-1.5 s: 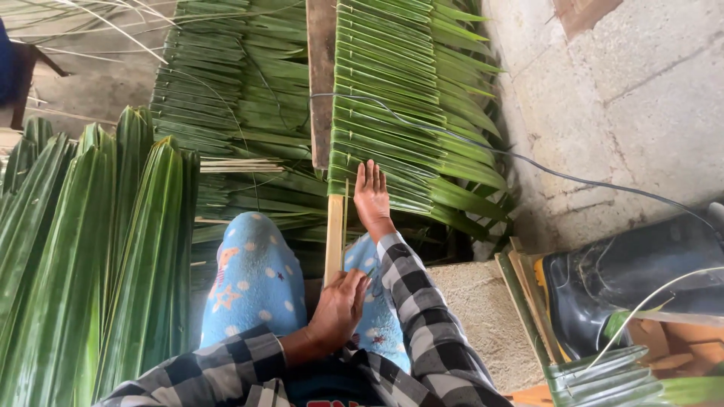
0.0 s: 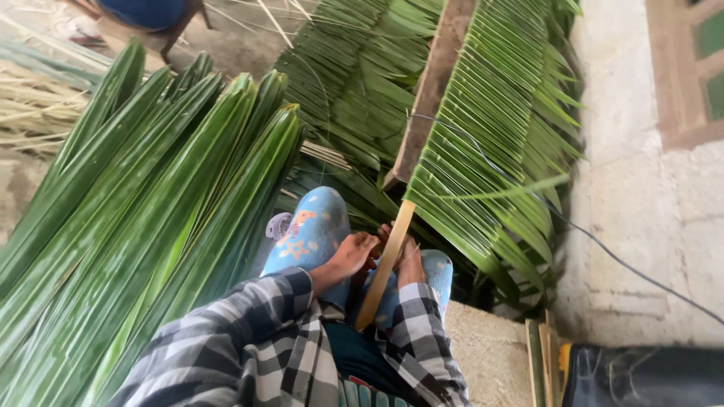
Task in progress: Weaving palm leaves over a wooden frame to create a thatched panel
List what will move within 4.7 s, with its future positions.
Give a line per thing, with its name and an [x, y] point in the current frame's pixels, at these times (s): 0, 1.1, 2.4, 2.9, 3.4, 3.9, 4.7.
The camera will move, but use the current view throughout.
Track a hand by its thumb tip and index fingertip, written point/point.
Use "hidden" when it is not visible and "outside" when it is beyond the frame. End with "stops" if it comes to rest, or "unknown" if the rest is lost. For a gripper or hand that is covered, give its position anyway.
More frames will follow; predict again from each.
long green palm leaves (small bunch): hidden hidden hidden [101, 192] [85, 158] [92, 172] [141, 222]
left hand: [378, 237]/[382, 249] [199, 160]/[202, 162] [118, 163]/[89, 150] [156, 166]/[123, 150] [111, 122]/[123, 145] [127, 91]/[150, 123] [206, 202]/[159, 185]

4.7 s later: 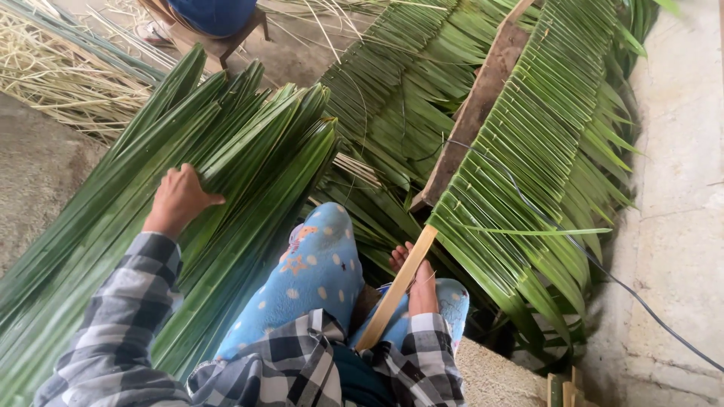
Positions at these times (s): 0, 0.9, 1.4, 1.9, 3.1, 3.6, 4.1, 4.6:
long green palm leaves (small bunch): [164, 215] [147, 165] [189, 217] [226, 259] hidden hidden hidden [320, 229]
left hand: [227, 204]/[188, 182] [178, 156]/[173, 150] [251, 194]/[214, 165] [268, 254]/[254, 209] unknown
right hand: [410, 249]/[407, 242] [412, 246]/[409, 242] [410, 250]/[406, 244] [408, 247]/[404, 241] [411, 249]/[406, 242] [411, 250]/[405, 242] [410, 246]/[409, 245] [433, 262]/[425, 257]

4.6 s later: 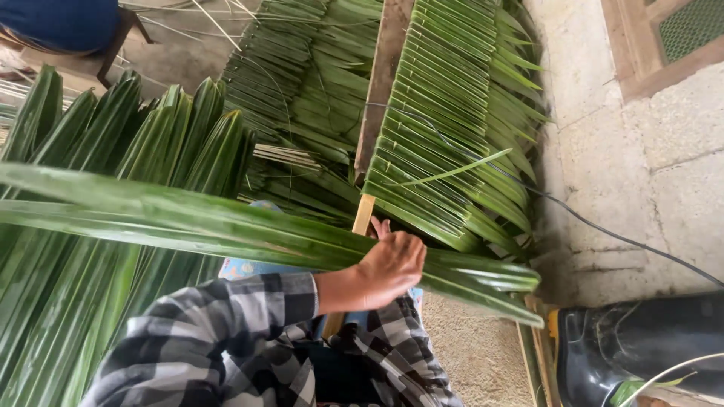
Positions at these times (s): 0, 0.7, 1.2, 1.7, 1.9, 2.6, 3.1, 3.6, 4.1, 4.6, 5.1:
long green palm leaves (small bunch): [238, 230] [256, 211] [288, 214] [290, 216] [289, 217] [293, 202] [294, 197] [292, 196] [289, 199] [278, 199] [321, 203]
thatched palm panel on wooden slat: [439, 96] [439, 96] [439, 96] [439, 96] [439, 96] [439, 96] [439, 96] [439, 96] [439, 96] [439, 96] [453, 123]
left hand: [388, 273]/[400, 253] [375, 224]/[372, 191] [376, 219]/[380, 201] [385, 221]/[392, 206] [381, 222]/[390, 207] [371, 220]/[382, 207] [367, 216]/[375, 205] [355, 204]/[355, 199] [345, 213]/[333, 214] [385, 216]/[341, 211] [389, 211]/[366, 213]
right hand: [377, 226]/[369, 224] [411, 246]/[387, 233] [409, 236]/[385, 223] [400, 235]/[382, 224] [399, 232]/[384, 224] [388, 220]/[384, 224] [387, 218]/[383, 221] [383, 226]/[379, 235] [383, 223]/[380, 235] [384, 222]/[383, 240] [388, 215]/[384, 222]

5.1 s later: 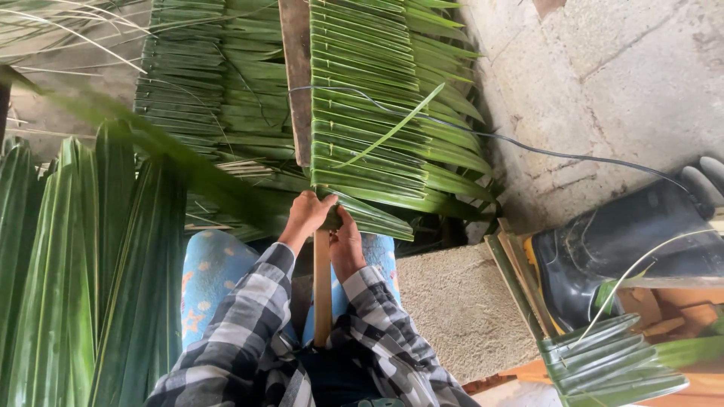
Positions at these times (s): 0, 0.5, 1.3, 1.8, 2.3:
long green palm leaves (small bunch): [266, 209] [372, 205] [384, 220] stops
thatched palm panel on wooden slat: [368, 88] [372, 88] [367, 101] [365, 104] [362, 106]
left hand: [338, 195]/[318, 204] [350, 183]/[340, 184] [333, 198]/[324, 199] stops
right hand: [336, 201]/[336, 208] [370, 196]/[363, 216] [416, 212]/[403, 215] [404, 209]/[403, 222] [402, 211]/[402, 225]

